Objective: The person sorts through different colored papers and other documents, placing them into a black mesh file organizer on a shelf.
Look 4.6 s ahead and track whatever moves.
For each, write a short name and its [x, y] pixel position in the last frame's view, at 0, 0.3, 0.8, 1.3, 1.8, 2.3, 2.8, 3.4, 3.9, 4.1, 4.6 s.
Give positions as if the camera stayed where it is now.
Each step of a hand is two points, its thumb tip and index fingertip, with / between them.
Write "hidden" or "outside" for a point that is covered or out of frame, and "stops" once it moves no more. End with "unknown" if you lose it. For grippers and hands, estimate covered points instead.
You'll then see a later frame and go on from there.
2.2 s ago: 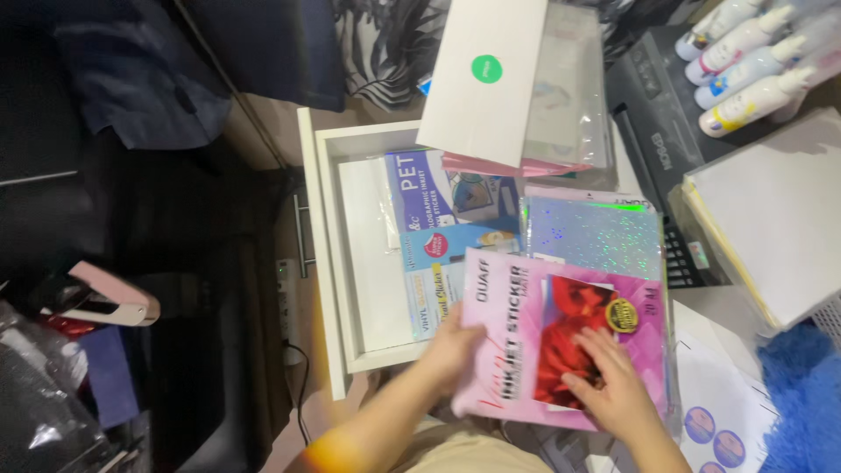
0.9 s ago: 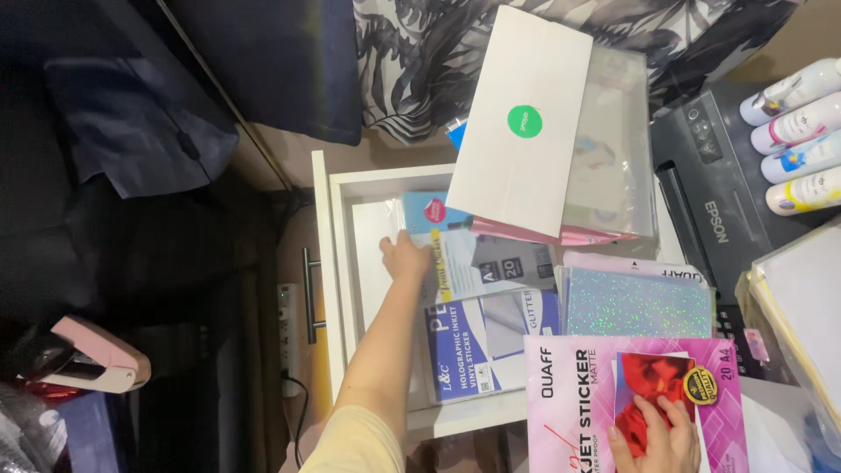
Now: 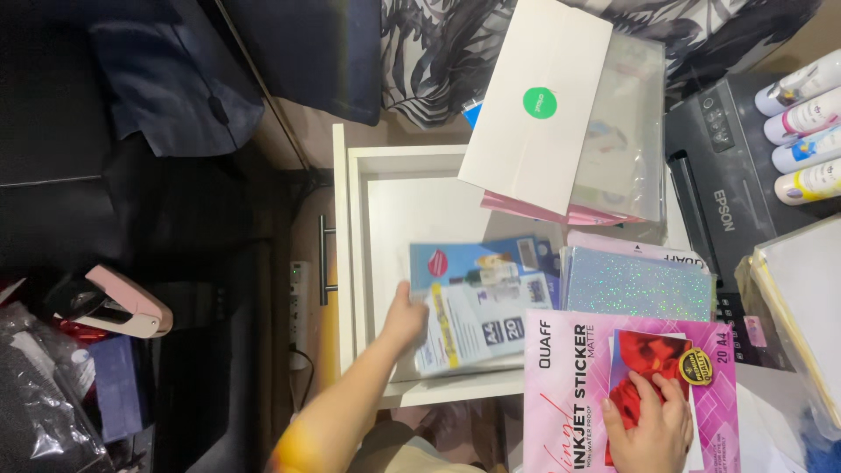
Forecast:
pink Quaff inkjet sticker pack: [631, 397] [636, 399] [630, 384] [630, 385] [633, 409] [629, 400] [630, 398] [621, 414] [469, 331] [472, 306] [467, 318]
light blue and white vinyl sticker pack: [482, 305] [491, 316] [477, 224] [486, 231] [486, 238] [486, 238] [485, 235] stops
purple L&C PET rainbow sticker pack: [489, 269] [489, 269] [489, 269] [489, 269] [495, 329] [487, 324] stops
left hand: [419, 315]/[424, 299] [431, 332]/[434, 317] [411, 219]/[415, 225] [426, 221]/[398, 219] [460, 367]/[436, 319] [482, 307]/[475, 278] [431, 243]/[412, 227] [528, 441]/[531, 412] [375, 377]/[376, 343] [383, 349]/[373, 322] [392, 346]/[387, 323]
right hand: [608, 408]/[636, 382] [612, 410]/[639, 384] [611, 405]/[639, 385] [613, 406]/[638, 384] [613, 415]/[637, 387] [611, 412]/[637, 386] [612, 411]/[637, 385] [592, 420]/[623, 389] [642, 406]/[671, 388] stops

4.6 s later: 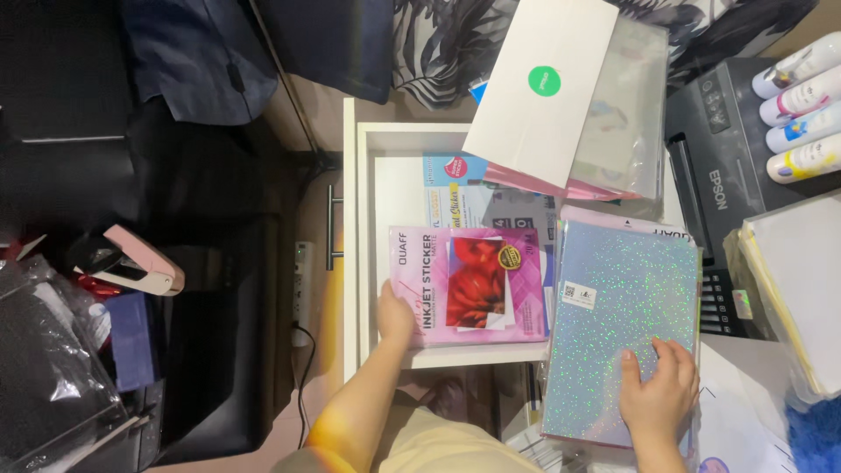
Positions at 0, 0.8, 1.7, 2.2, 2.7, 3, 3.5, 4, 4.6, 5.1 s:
pink Quaff inkjet sticker pack: [467, 285] [491, 293] [462, 277] [468, 283] [478, 280] [482, 276] [464, 201] [494, 192] [522, 230] [522, 230]
stack of holographic sticker sheet packs: [622, 332] [619, 334] [552, 366] [608, 349] [620, 347] [619, 354] [619, 345] [618, 345] [628, 353] [683, 339]
pair of pink Quaff inkjet sticker packs: hidden hidden [644, 257] [644, 257] [644, 257] [644, 257] [644, 257] [644, 257] [644, 257] [604, 334]
left hand: [394, 309]/[390, 287] [529, 327]/[529, 318] [450, 300]/[489, 323] [472, 277]/[473, 273] [423, 292]/[424, 297] [432, 284]/[423, 291] [397, 207]/[396, 212] [467, 205]/[438, 194] [550, 331]/[551, 320] [589, 305]/[570, 289]
right hand: [630, 363]/[655, 350] [623, 365]/[652, 349] outside/[532, 441] [565, 414]/[587, 377] [611, 357]/[625, 335] [614, 356]/[628, 335] [616, 354]/[628, 331] [616, 350]/[627, 328] [542, 423]/[590, 351] [678, 425]/[682, 403]

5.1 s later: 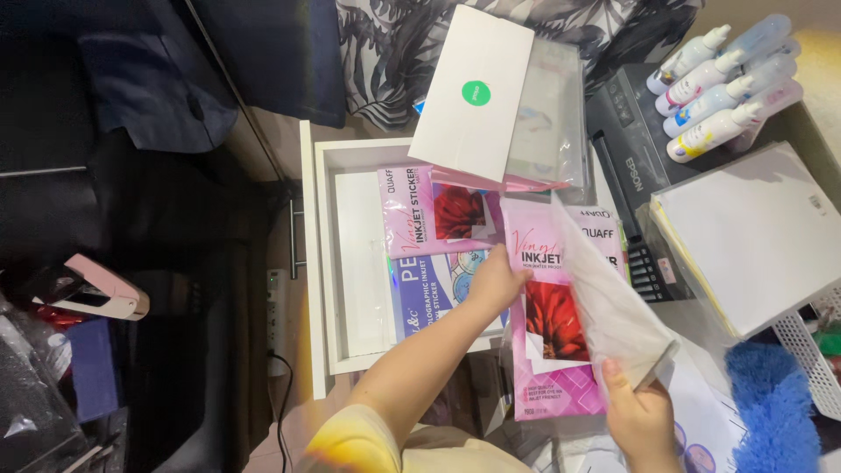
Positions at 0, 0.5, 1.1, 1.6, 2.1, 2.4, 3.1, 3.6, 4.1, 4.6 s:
stack of holographic sticker sheet packs: [611, 300] [608, 323] [599, 313] [596, 305] [600, 303] [600, 306] [622, 296] [610, 303] [588, 329] [590, 329]
pair of pink Quaff inkjet sticker packs: [555, 313] [462, 329] [412, 239] [414, 261] [441, 208] stops
green Quaff A4 vinyl sticker packs: hidden [534, 263] [534, 263] [534, 263] [534, 263] [534, 263] [549, 294] [553, 340] [396, 328] [387, 242]
left hand: [530, 280]/[514, 269] [419, 324]/[429, 306] [370, 255]/[355, 243] [376, 274]/[376, 269] [434, 243]/[443, 254] [445, 261]/[436, 234] [543, 298]/[523, 296] [538, 335]/[538, 311] [383, 349]/[377, 332] [398, 274]/[388, 267]
right hand: [610, 371]/[615, 354] [571, 361]/[567, 353] [566, 361]/[570, 352] [560, 363]/[565, 356] [564, 367]/[578, 356] [561, 368]/[575, 359] [624, 356]/[629, 339] [627, 379]/[636, 360] [584, 364]/[593, 339] [542, 366]/[546, 335]

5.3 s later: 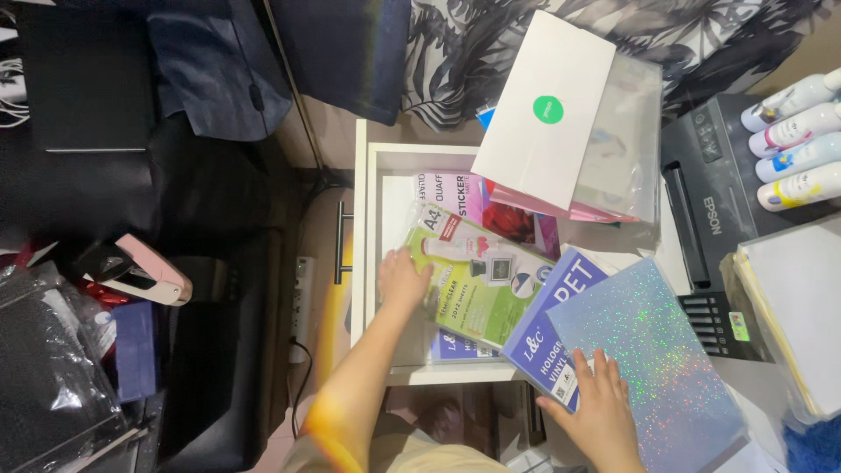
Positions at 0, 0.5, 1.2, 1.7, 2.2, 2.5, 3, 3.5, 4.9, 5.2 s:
stack of holographic sticker sheet packs: [637, 361] [639, 359] [629, 337] [629, 337] [629, 337] [629, 337] [629, 337] [629, 337] [632, 385] [618, 396]
pair of pink Quaff inkjet sticker packs: [497, 213] [497, 213] [481, 217] [483, 218] [490, 208] [467, 224] [468, 248] [470, 228] [489, 229] [489, 229]
green Quaff A4 vinyl sticker packs: [481, 279] [487, 281] [391, 334] [379, 349] [395, 324] [424, 271] [416, 203] hidden hidden hidden
left hand: [433, 276]/[411, 260] [451, 282]/[451, 281] [346, 372]/[338, 341] [321, 387]/[318, 359] [345, 349]/[340, 319] [413, 266]/[405, 246] [392, 215]/[411, 237] [415, 242]/[411, 241] [547, 341]/[550, 339] [539, 373]/[543, 370]
right hand: [542, 409]/[579, 361] [587, 393]/[592, 371] [491, 239]/[487, 238] [476, 243]/[470, 243] [502, 228]/[503, 225] [490, 244]/[480, 246] [457, 275]/[458, 282] [440, 266]/[433, 272] [570, 425]/[583, 386] [566, 459]/[583, 406]

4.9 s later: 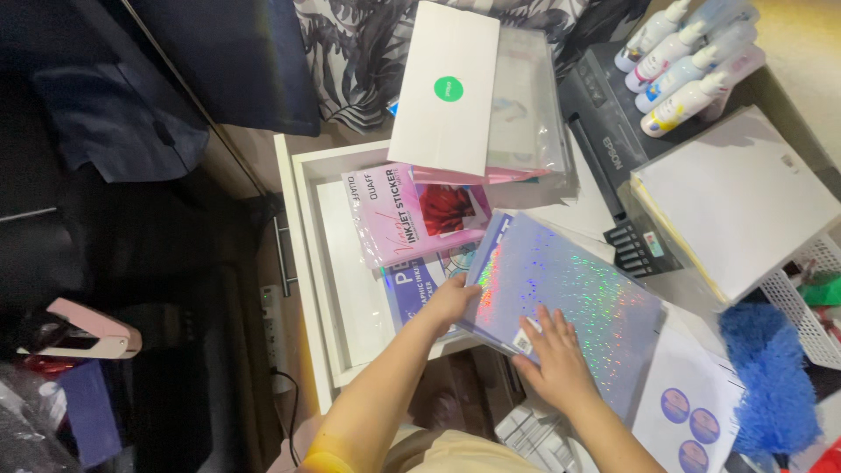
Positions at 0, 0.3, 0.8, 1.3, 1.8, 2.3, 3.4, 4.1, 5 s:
stack of holographic sticker sheet packs: [565, 315] [554, 327] [497, 352] [435, 368] [413, 307] [418, 288] [459, 284] [454, 277] [447, 292]
left hand: [480, 294]/[484, 292] [475, 323]/[481, 320] [434, 355]/[420, 332] [339, 400]/[341, 398] [351, 310]/[338, 306] [350, 302]/[343, 300] [390, 241]/[410, 243] [409, 242]/[412, 268] [415, 242]/[420, 224]
right hand: [519, 366]/[524, 328] [524, 398]/[527, 345] [540, 387]/[546, 352] [518, 352]/[522, 320] [472, 304]/[474, 289] [435, 318]/[440, 307] [407, 334]/[408, 323] [384, 316]/[394, 290] [436, 239]/[470, 230]

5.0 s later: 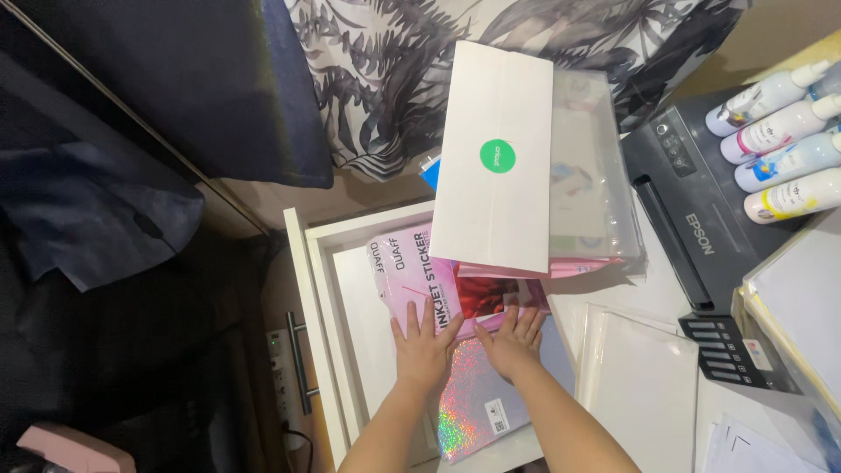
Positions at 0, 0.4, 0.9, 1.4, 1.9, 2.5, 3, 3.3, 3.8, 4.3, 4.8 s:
white paper pack in clear plastic: [637, 392] [637, 392] [636, 401] [621, 458] outside outside outside [731, 469] outside [698, 471] [698, 471]
small red and white photo paper pack: hidden hidden hidden hidden hidden [611, 450] outside outside outside [714, 471] [714, 471]
left hand: [458, 347]/[462, 321] [458, 349]/[463, 324] [600, 422]/[572, 404] outside/[567, 468] outside outside outside outside outside [421, 430]/[400, 414] [420, 305]/[395, 313]
right hand: [478, 332]/[516, 314] [478, 384]/[487, 355] [663, 441]/[705, 428] outside/[690, 462] outside outside outside outside outside outside [504, 335]/[487, 334]

